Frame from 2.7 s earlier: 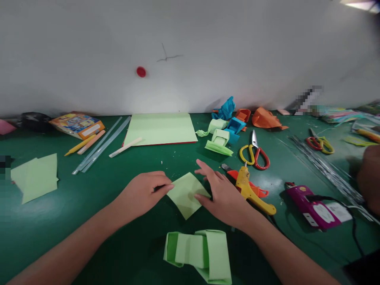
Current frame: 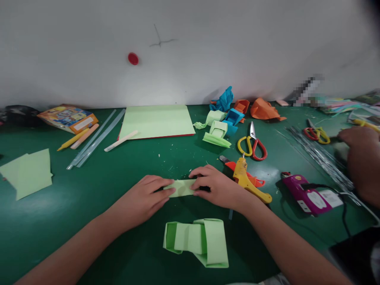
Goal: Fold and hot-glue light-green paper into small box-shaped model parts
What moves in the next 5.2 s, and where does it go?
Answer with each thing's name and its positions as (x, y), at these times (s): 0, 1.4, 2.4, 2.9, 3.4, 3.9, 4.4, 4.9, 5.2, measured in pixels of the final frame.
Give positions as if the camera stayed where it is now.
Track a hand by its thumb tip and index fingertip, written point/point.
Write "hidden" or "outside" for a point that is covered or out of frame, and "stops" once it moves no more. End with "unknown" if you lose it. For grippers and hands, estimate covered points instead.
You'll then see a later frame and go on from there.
small light-green folded paper: (182, 188) (179, 190) (180, 189) (182, 191) (181, 195) (180, 190) (184, 188) (184, 192) (173, 183)
left hand: (166, 197)/(175, 192) (168, 213)/(179, 195) (162, 198)/(165, 185) (162, 199)/(166, 185) (162, 194)/(166, 196) (166, 191)/(169, 198) (178, 179)/(174, 187) (176, 182)/(174, 187) (165, 175)/(163, 179)
right hand: (195, 192)/(192, 193) (185, 193)/(175, 184) (198, 184)/(196, 183) (197, 190)/(192, 184) (195, 194)/(194, 196) (192, 188)/(200, 201) (190, 190)/(191, 190) (196, 185)/(193, 185) (244, 193)/(242, 167)

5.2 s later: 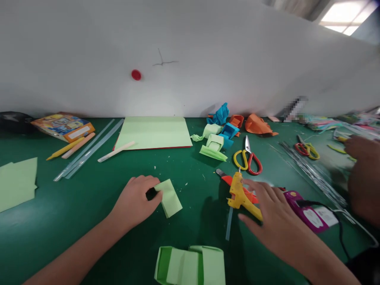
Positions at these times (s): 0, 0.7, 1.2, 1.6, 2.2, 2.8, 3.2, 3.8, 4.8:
yellow hot glue gun: (239, 194) (244, 194) (209, 195) (198, 196) (201, 194) (205, 195) (205, 198) (209, 197) (222, 188)
right hand: (242, 211)/(240, 183) (252, 209)/(250, 195) (216, 210)/(211, 210) (201, 205)/(203, 212) (202, 202)/(212, 216) (206, 203)/(217, 218) (206, 207)/(219, 220) (210, 205)/(222, 218) (224, 198)/(217, 187)

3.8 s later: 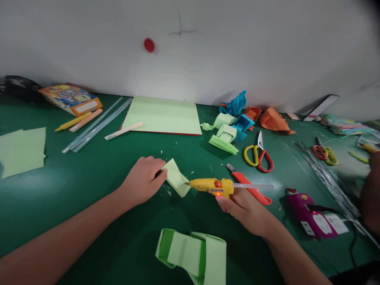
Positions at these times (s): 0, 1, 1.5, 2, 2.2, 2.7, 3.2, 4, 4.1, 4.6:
yellow hot glue gun: (216, 187) (229, 180) (226, 184) (225, 185) (222, 168) stops
left hand: (167, 168)/(156, 178) (166, 169)/(160, 178) (163, 168)/(178, 163) (166, 179)/(183, 173) (170, 184)/(183, 174) (172, 181)/(184, 173) (172, 179)/(181, 167) (170, 184)/(183, 175) (169, 184)/(182, 175) (164, 178)/(178, 172)
right hand: (216, 195)/(225, 209) (230, 190)/(224, 178) (233, 192)/(227, 179) (236, 192)/(230, 168) (230, 192)/(221, 170) (190, 184)/(186, 175) (188, 181)/(183, 181) (190, 178)/(184, 180) (190, 178)/(185, 181) (189, 182)/(180, 175)

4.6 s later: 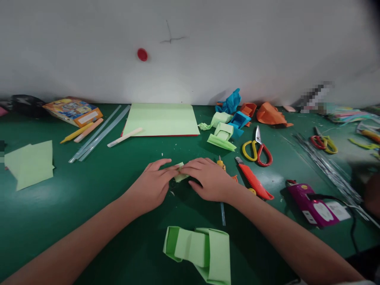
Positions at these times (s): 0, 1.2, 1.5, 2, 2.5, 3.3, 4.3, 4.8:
left hand: (166, 179)/(180, 172) (167, 177)/(177, 169) (163, 173)/(174, 169) (165, 173)/(174, 166) (168, 181)/(181, 171) (167, 180)/(179, 169) (163, 173)/(178, 165) (167, 175)/(177, 168)
right hand: (191, 181)/(181, 175) (185, 177)/(182, 175) (184, 178)/(179, 173) (185, 178)/(178, 170) (186, 182)/(177, 164) (183, 181)/(178, 166) (189, 176)/(180, 166) (194, 174)/(180, 163)

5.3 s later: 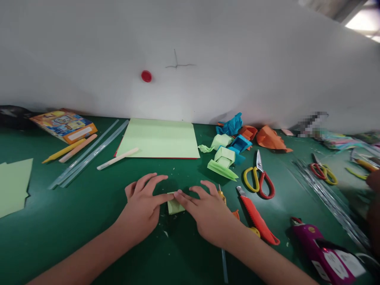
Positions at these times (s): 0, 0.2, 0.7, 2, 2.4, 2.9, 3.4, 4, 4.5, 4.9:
yellow hot glue gun: (223, 198) (223, 198) (223, 198) (219, 204) (219, 203) (211, 211) (204, 214) stops
left hand: (155, 200)/(174, 198) (156, 195)/(169, 199) (162, 205)/(176, 210) (167, 213)/(185, 210) (168, 211)/(179, 211) (170, 215)/(178, 215) (167, 214)/(178, 216) stops
right hand: (195, 212)/(175, 193) (195, 208)/(175, 198) (192, 213)/(177, 199) (218, 213)/(208, 217) (220, 215)/(217, 229) (210, 223)/(215, 232) (204, 223)/(213, 233) stops

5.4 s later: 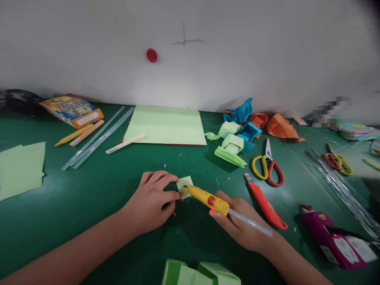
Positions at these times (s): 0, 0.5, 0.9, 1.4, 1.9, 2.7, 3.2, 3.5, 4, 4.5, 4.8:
yellow hot glue gun: (210, 200) (210, 200) (211, 201) (211, 202) (212, 202) (212, 204) (212, 203) (213, 203) (216, 202) (238, 196) (241, 199)
right hand: (209, 208)/(219, 215) (211, 208)/(220, 216) (210, 208)/(221, 217) (211, 210)/(221, 219) (210, 210)/(221, 219) (211, 212)/(218, 216) (211, 210)/(223, 219) (212, 212)/(224, 221) (213, 210)/(225, 221) (232, 205)/(233, 212) (241, 206)/(234, 196)

